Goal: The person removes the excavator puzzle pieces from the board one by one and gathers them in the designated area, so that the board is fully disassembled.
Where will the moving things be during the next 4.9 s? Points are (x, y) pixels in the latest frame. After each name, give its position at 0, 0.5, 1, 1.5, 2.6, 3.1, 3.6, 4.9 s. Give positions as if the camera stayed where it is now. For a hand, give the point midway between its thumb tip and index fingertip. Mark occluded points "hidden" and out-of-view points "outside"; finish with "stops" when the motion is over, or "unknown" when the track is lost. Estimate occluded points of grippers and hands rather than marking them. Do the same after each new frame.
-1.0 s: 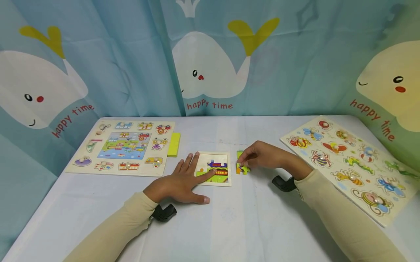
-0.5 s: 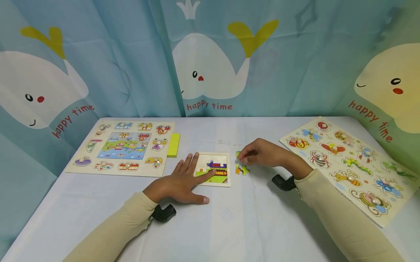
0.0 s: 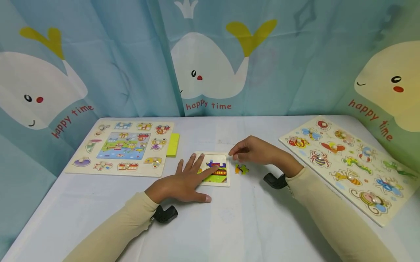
purple and red center puzzle piece: (212, 166) (212, 166) (212, 166) (212, 166) (210, 166) (209, 166) (209, 164) (238, 163)
right hand: (241, 158) (230, 157) (223, 158) (221, 160) (217, 160) (216, 161) (218, 158) (245, 156)

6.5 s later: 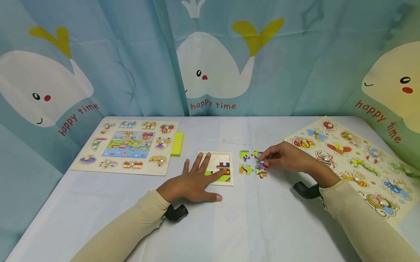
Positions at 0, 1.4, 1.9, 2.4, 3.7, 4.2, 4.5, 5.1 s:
left hand: (231, 184) (236, 190) (236, 191) unknown
right hand: (270, 163) (254, 157) (244, 159) (239, 161) (233, 159) (231, 157) (231, 164) (231, 165)

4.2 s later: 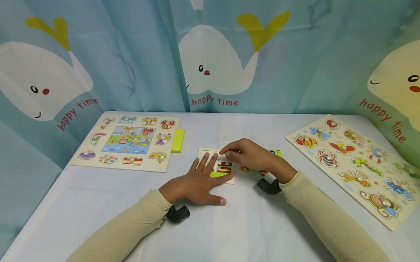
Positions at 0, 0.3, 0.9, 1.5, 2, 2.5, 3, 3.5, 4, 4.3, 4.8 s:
purple striped puzzle piece: (225, 167) (225, 167) (224, 166) (224, 164) (226, 163) (233, 162) (243, 163) (251, 164) (259, 165) (265, 166) (276, 169)
right hand: (232, 155) (232, 162) (232, 163) (231, 158) (234, 158) (240, 157) (250, 158) (259, 160) (266, 161) (273, 162) (284, 165)

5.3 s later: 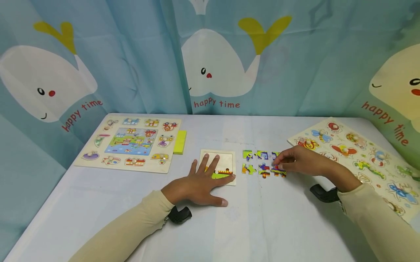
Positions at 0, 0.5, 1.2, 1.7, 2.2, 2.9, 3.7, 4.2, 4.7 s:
right hand: (285, 167) (285, 165) (274, 159) (255, 157) (246, 157) (226, 161) (217, 167) stops

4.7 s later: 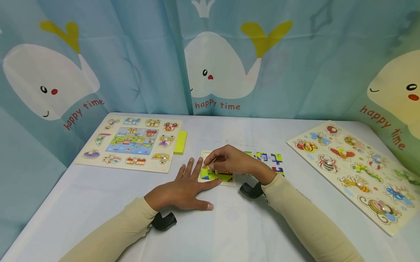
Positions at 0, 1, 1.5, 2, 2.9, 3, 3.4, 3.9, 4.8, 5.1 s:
green and blue corner puzzle piece: (207, 175) (208, 174) (210, 166) (223, 165) (245, 177) (246, 178) (247, 183) stops
right hand: (216, 166) (216, 168) (220, 160) (233, 160) (251, 170) (252, 172) (255, 177) (257, 180) (247, 169) (240, 165)

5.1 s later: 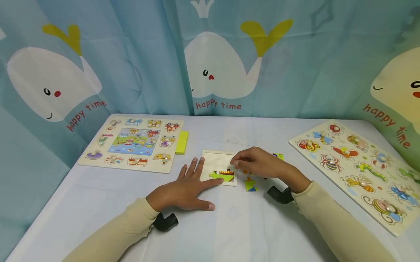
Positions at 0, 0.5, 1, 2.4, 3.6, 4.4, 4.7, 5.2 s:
lime green edge puzzle piece: (217, 175) (217, 175) (217, 175) (217, 175) (221, 171) (247, 172) (253, 174) (262, 177)
right hand: (242, 165) (230, 160) (226, 163) (225, 172) (227, 167) (253, 169) (259, 171) (267, 174)

